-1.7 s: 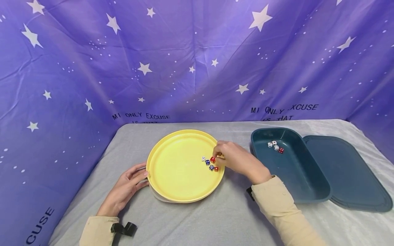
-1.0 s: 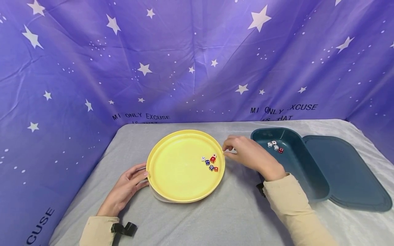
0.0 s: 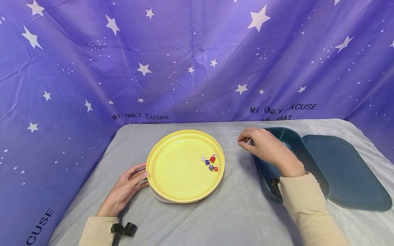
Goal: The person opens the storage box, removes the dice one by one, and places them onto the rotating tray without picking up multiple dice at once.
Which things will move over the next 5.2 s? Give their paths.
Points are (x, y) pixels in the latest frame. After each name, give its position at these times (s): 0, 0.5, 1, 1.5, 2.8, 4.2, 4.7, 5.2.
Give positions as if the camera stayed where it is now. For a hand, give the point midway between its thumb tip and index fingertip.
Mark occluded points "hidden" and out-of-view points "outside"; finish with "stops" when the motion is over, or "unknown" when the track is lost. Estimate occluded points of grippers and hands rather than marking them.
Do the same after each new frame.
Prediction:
right hand: (242, 144) (251, 142) (257, 143) (264, 144) (276, 144) (280, 151) (278, 149) (277, 148)

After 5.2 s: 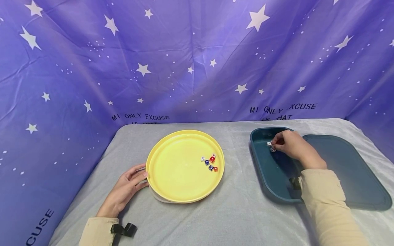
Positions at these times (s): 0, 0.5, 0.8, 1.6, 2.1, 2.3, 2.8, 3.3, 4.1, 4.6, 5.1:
red die with white pips: hidden hidden hidden hidden (257, 141) (254, 141) (251, 140) (246, 140) (232, 144) (225, 149) (219, 153)
right hand: (276, 148) (272, 145) (269, 146) (259, 144) (253, 145) (251, 145) (247, 144) (243, 144) (230, 149) (222, 154) (217, 159)

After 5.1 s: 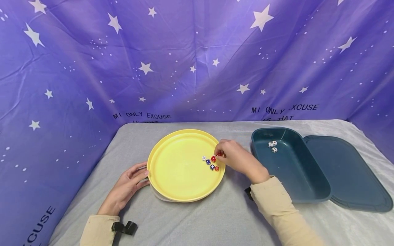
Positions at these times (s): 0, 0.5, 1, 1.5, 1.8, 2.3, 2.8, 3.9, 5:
red die with white pips: (220, 153) (217, 155) (212, 158) (208, 161) (205, 170) stops
right hand: (219, 158) (216, 161) (210, 163) (208, 165) (207, 165) (208, 162) (213, 159) (226, 151) (239, 143)

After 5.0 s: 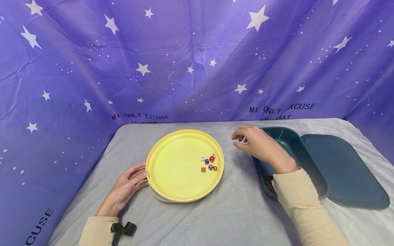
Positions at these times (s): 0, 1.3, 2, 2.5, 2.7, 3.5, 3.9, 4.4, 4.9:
right hand: (236, 142) (252, 144) (257, 143) (262, 143) (264, 143) (269, 145) (271, 145) (273, 147) (274, 147)

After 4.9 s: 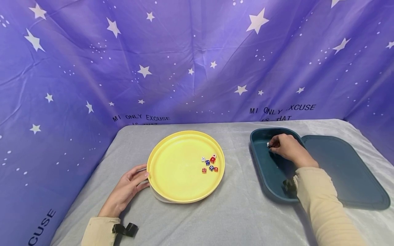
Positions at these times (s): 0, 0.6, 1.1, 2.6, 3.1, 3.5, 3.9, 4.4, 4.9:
right hand: (274, 148) (275, 150) (274, 147) (264, 139) (258, 138) (253, 138) (248, 139) (240, 142) (234, 146)

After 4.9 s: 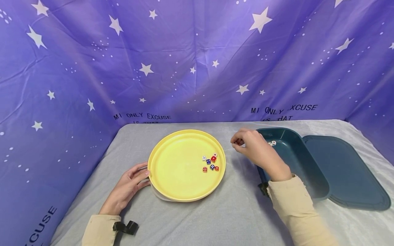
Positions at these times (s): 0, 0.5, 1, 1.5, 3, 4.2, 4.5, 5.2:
white die: (239, 141) (230, 148) (224, 154) (218, 157) (215, 163) stops
right hand: (236, 145) (227, 152) (220, 157) (215, 161) (214, 160) (224, 149) (228, 146) (237, 140)

